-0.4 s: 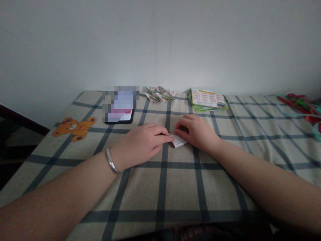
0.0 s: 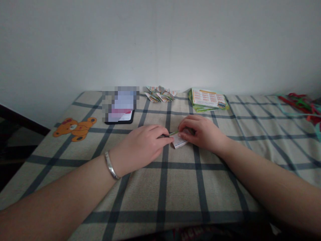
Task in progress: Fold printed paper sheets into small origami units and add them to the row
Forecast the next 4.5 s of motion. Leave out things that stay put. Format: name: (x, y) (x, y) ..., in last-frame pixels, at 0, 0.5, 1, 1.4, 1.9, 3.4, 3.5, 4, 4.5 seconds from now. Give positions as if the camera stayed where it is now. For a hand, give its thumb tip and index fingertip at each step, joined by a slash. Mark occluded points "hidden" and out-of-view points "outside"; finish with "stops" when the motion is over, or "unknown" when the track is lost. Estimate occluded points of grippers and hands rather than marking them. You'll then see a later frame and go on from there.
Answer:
left hand: (162, 145)/(171, 142) (162, 144)/(171, 140) (162, 145)/(171, 141) (161, 146)/(171, 141) (161, 146)/(170, 141) (164, 148)/(174, 142) (164, 148)/(175, 143) (163, 150)/(173, 145) (162, 152)/(174, 146)
right hand: (180, 134)/(181, 133) (182, 143)/(179, 133) (180, 140)/(175, 130) (180, 138)/(176, 130) (180, 138)/(176, 132) (184, 142)/(179, 143) (184, 141)/(179, 143) (184, 146)/(179, 148) (184, 145)/(179, 150)

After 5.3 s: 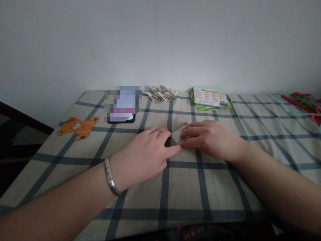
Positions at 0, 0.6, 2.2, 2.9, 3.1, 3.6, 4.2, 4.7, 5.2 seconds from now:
green and white printed paper sheet: (179, 134) (181, 134) (181, 135) (182, 135) (183, 135) (182, 135) (184, 139) (180, 133) (181, 135)
left hand: (164, 155)/(176, 149) (164, 156)/(175, 150) (164, 154)/(176, 149) (162, 151)/(177, 147) (163, 150)/(178, 147) (165, 151)/(178, 148) (169, 148)/(177, 148) (170, 139)/(179, 132) (171, 143)/(179, 137)
right hand: (189, 145)/(183, 149) (199, 135)/(188, 143) (203, 137)/(190, 140) unknown

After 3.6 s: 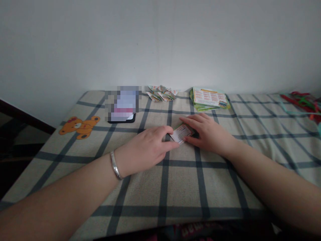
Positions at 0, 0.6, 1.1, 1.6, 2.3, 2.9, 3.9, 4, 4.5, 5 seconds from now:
green and white printed paper sheet: (181, 134) (183, 137) (179, 132) (179, 133) (176, 134) (174, 134) (175, 131) stops
left hand: (164, 149)/(177, 146) (168, 146)/(176, 146) (168, 137)/(177, 131) (170, 141)/(178, 135) (167, 136)/(168, 130) (163, 135)/(173, 130) (169, 143)/(174, 144) (168, 142)/(174, 142) (169, 149)/(176, 147) (169, 149)/(176, 147)
right hand: (185, 137)/(178, 119) (191, 128)/(185, 125) (191, 128)/(188, 129) (191, 129)/(186, 129) (190, 140)/(186, 139) (186, 154)/(177, 149) (185, 142)/(184, 143) (185, 141)/(185, 141) (190, 141)/(188, 142) (187, 134)/(191, 138)

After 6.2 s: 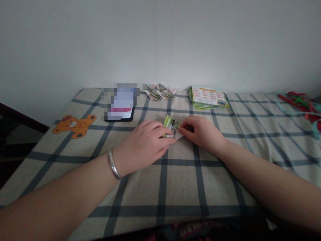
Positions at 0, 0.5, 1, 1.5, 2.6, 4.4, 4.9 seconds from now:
left hand: (168, 146)/(175, 141) (168, 147)/(175, 142) (168, 147)/(176, 142) (170, 149)/(178, 140) (172, 151)/(179, 141) stops
right hand: (181, 130)/(183, 132) (180, 130)/(183, 131) (180, 131)/(183, 132) (184, 136)/(180, 135) (185, 139)/(178, 140) unknown

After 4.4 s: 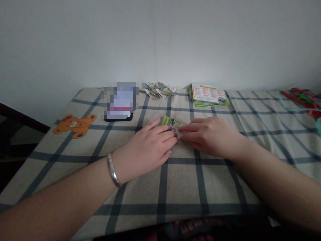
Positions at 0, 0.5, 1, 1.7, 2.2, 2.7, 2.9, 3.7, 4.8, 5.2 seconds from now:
left hand: (172, 150)/(178, 141) (172, 151)/(178, 141) (172, 150)/(177, 141) (173, 151)/(180, 140) (170, 149)/(178, 140) (167, 148)/(176, 142) (166, 148)/(175, 143) (165, 147)/(174, 143) (168, 134)/(166, 135) (171, 137)/(171, 135)

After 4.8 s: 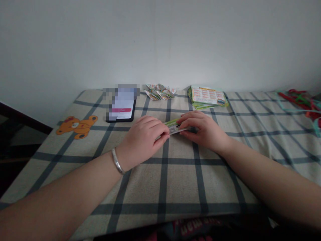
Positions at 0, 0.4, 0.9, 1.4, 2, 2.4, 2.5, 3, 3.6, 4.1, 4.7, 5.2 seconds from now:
green and white printed paper sheet: (174, 127) (174, 129) (177, 127) (175, 132) (175, 132) (175, 132) (175, 132) (175, 132) (177, 133) (175, 132) stops
left hand: (168, 135)/(166, 136) (171, 138)/(171, 135) (164, 130)/(166, 131) (162, 130)/(170, 113) (166, 137)/(173, 134) (165, 140)/(172, 137) (166, 140)/(172, 137) (165, 139)/(172, 135) (166, 144)/(176, 141) (164, 145)/(174, 146) (167, 146)/(175, 145) (167, 146)/(176, 143)
right hand: (181, 133)/(180, 132) (181, 134)/(176, 133) (185, 127)/(183, 127) (182, 127)/(182, 120) (182, 128)/(181, 121) (186, 129)/(182, 124) (188, 129)/(181, 125) (187, 137)/(183, 138) (187, 138)/(184, 139) (183, 134)/(182, 134) (180, 130)/(181, 132) (180, 130)/(182, 131)

